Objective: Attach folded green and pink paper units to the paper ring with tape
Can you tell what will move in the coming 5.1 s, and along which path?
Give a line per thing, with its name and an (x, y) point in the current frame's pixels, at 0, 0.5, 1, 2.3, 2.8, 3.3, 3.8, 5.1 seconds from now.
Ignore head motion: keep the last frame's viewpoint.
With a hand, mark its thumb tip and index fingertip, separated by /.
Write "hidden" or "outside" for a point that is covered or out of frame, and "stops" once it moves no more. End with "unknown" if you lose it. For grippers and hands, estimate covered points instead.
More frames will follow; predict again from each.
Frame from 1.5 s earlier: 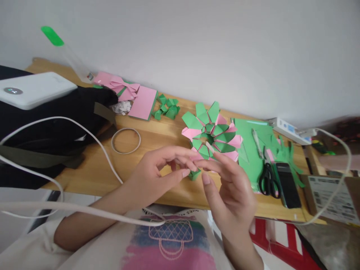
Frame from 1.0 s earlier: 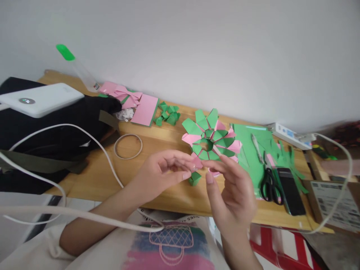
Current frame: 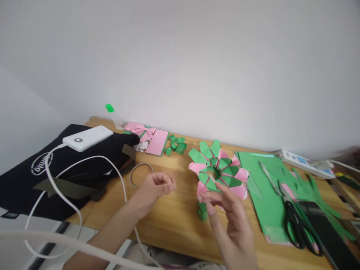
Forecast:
short white tape strip: (213, 179) (215, 179) (218, 181) (219, 172) hidden hidden hidden (219, 165)
left hand: (178, 185)/(169, 190) (161, 168)/(154, 170) (155, 157)/(150, 155) (207, 212)/(208, 183) (208, 204)/(218, 197) (207, 210)/(219, 191) (206, 208)/(219, 190) (141, 147)/(139, 149)
right hand: (210, 206)/(216, 184) (213, 207)/(219, 186) (217, 208)/(223, 186) (208, 201)/(226, 178) (211, 200)/(237, 183) (213, 196)/(237, 180) (212, 198)/(240, 179) (208, 195)/(223, 171)

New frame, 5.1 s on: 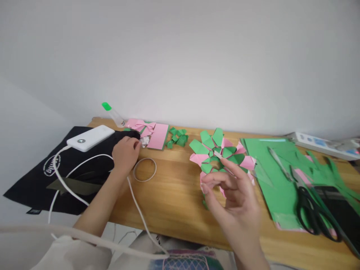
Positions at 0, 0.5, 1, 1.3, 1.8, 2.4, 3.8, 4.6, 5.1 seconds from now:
green and pink paper ring: (219, 160) (219, 160) (219, 160) (219, 160) (219, 160) (219, 160) (219, 160) (219, 160) (219, 168)
left hand: (141, 142)/(140, 145) (144, 139)/(144, 143) (181, 170)/(176, 171) (199, 179)/(200, 179) (201, 183)/(200, 180) (203, 190)/(199, 187) (144, 138)/(145, 140) (202, 159)/(197, 159) (212, 198)/(213, 194)
right hand: (207, 186)/(222, 160) (205, 185)/(218, 158) (202, 183)/(216, 157) (204, 184)/(219, 158) (204, 185)/(218, 159) (202, 191)/(218, 161) (218, 182)/(228, 161) (229, 181)/(233, 168) (228, 209)/(232, 191)

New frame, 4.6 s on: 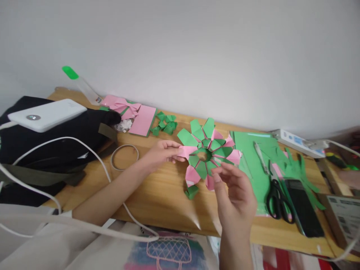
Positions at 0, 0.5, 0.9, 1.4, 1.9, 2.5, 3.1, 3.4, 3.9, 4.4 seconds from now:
green and pink paper ring: (207, 153) (205, 164) (204, 166) (203, 164) (202, 163) (203, 162) stops
short white tape strip: hidden hidden hidden (204, 182) (207, 171) (207, 175) (201, 194) (200, 192) (202, 189) (203, 189)
left hand: (190, 152)/(184, 150) (196, 193)/(196, 188) (197, 187)/(197, 189) (197, 190)/(199, 194) (198, 192)/(200, 198) (199, 195)/(200, 195) (202, 195)/(206, 196) (202, 193)/(208, 195) (203, 193)/(208, 200) (204, 192)/(208, 201)
right hand: (215, 177)/(221, 165) (210, 204)/(217, 189) (204, 204)/(209, 192) (203, 198)/(201, 184) (200, 193)/(208, 174) (201, 191)/(206, 175) (209, 214)/(205, 198) (207, 213)/(206, 196) (208, 214)/(209, 195) (206, 215)/(210, 195)

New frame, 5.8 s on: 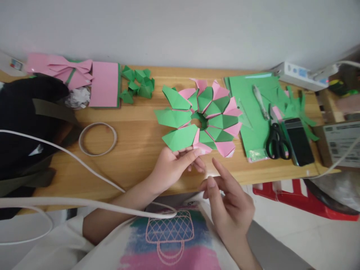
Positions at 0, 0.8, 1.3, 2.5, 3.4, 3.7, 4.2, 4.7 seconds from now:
green and pink paper ring: (199, 120) (200, 119) (200, 118) (201, 121) (204, 122) (205, 122) stops
left hand: (204, 151)/(207, 159) (205, 150)/(203, 163) (209, 155)/(201, 166) (192, 162)/(195, 156) (191, 162)/(190, 157) (189, 160)/(189, 156) (193, 160)/(193, 155) (195, 157)/(194, 161)
right hand: (208, 182)/(214, 161) (208, 151)/(203, 161) (206, 154)/(200, 160) (198, 160)/(194, 159) (194, 161)/(188, 163) (193, 161)/(187, 163) (195, 163)/(192, 162) (196, 162)/(192, 164)

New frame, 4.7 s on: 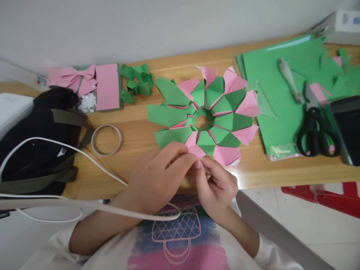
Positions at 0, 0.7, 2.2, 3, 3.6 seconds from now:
green and pink paper ring: (204, 119) (203, 119) (204, 121) (206, 124) (206, 126)
left hand: (190, 159)/(192, 162) (190, 158)/(188, 162) (181, 163)/(184, 164) (68, 100)/(77, 105) (119, 151)/(118, 152)
right hand: (196, 163)/(191, 166) (195, 164)/(190, 165) (202, 163)/(198, 163) (202, 168)/(198, 163) (190, 181)/(186, 176)

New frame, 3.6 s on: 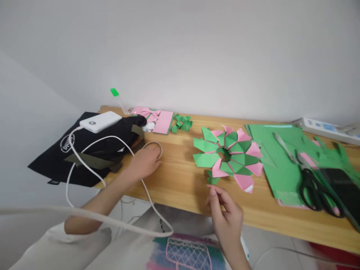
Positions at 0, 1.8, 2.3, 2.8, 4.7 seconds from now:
thin tape roll: (152, 151) (181, 206) (180, 205) (180, 214) (154, 147)
black-handled scissors: (310, 184) (319, 184) (312, 206) (298, 254) hidden
left hand: (159, 159)/(157, 160) (177, 213)/(185, 186) (180, 210)/(187, 182) (181, 223)/(194, 189) (161, 149)/(163, 139)
right hand: (211, 192)/(206, 190) (321, 195)/(336, 207) unknown

